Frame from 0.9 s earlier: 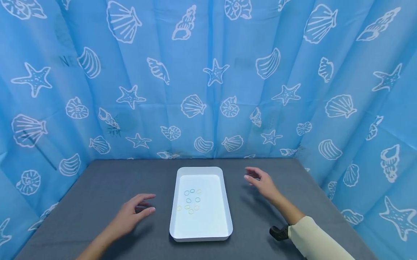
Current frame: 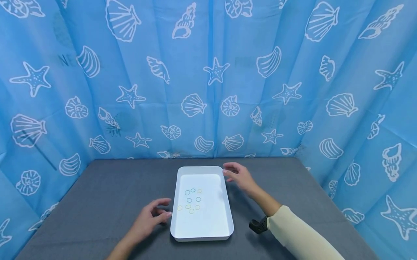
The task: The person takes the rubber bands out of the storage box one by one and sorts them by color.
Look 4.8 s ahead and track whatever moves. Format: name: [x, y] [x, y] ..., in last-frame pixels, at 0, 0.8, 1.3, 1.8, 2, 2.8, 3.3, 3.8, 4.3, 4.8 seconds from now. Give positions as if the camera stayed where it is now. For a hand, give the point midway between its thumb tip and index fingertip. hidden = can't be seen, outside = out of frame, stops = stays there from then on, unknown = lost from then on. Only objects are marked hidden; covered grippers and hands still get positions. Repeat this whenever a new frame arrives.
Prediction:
yellow rubber band: [199, 191] [199, 191] [199, 191] [199, 191] [199, 191] [199, 192] [200, 187] [209, 177] [222, 175] [228, 179]
right hand: [227, 169] [210, 173] [203, 181] [201, 187] [202, 188] [202, 190] [204, 184] [213, 175] [226, 173] [233, 177]

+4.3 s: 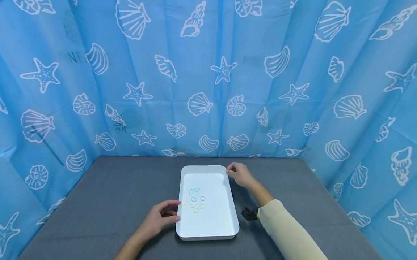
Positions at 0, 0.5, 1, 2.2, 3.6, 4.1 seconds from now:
yellow rubber band: [227, 175] [232, 179] [236, 180] hidden [236, 179] [236, 179]
right hand: [231, 172] [238, 177] [241, 179] [231, 173] [202, 194] [205, 197]

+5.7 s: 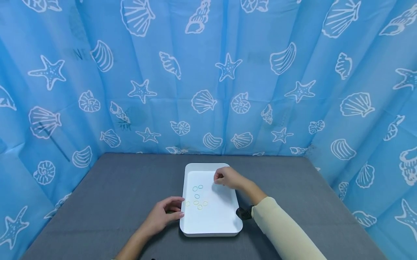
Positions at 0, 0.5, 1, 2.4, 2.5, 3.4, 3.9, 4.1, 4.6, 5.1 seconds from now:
blue rubber band: [215, 183] [229, 177] [239, 179] [246, 178] [246, 178] hidden hidden hidden hidden hidden
right hand: [219, 182] [232, 175] [244, 177] [250, 177] [251, 177] [248, 171] [238, 163] [233, 161] [222, 164] [212, 170]

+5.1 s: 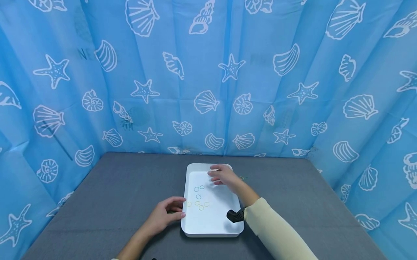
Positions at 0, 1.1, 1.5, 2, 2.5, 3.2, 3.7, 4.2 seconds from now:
blue rubber band: [202, 187] [202, 187] [202, 187] [202, 189] [203, 189] [214, 179] [229, 178] [241, 183]
right hand: [214, 171] [205, 184] [205, 186] [207, 189] [208, 188] [218, 177] [233, 176] [245, 183]

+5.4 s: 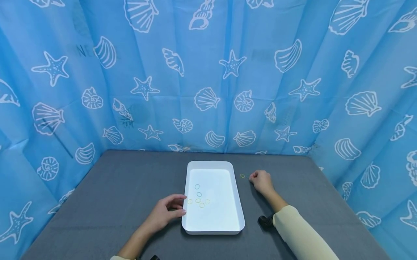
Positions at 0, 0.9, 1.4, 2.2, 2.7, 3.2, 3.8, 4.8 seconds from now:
blue rubber band: [197, 186] [197, 186] [197, 186] [197, 186] [197, 186] [197, 186] [197, 187] [209, 179]
right hand: [255, 180] [251, 169] [231, 162] [209, 172] [203, 182] [201, 187] [203, 187] [213, 177]

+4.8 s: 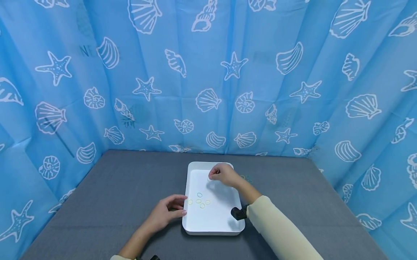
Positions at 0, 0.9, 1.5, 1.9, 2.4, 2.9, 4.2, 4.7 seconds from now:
blue rubber band: [210, 180] [236, 173] [245, 179] [251, 185] [253, 186] [252, 185] hidden hidden
right hand: [213, 177] [241, 170] [250, 177] [256, 183] [258, 185] [257, 185] [233, 173] [217, 178]

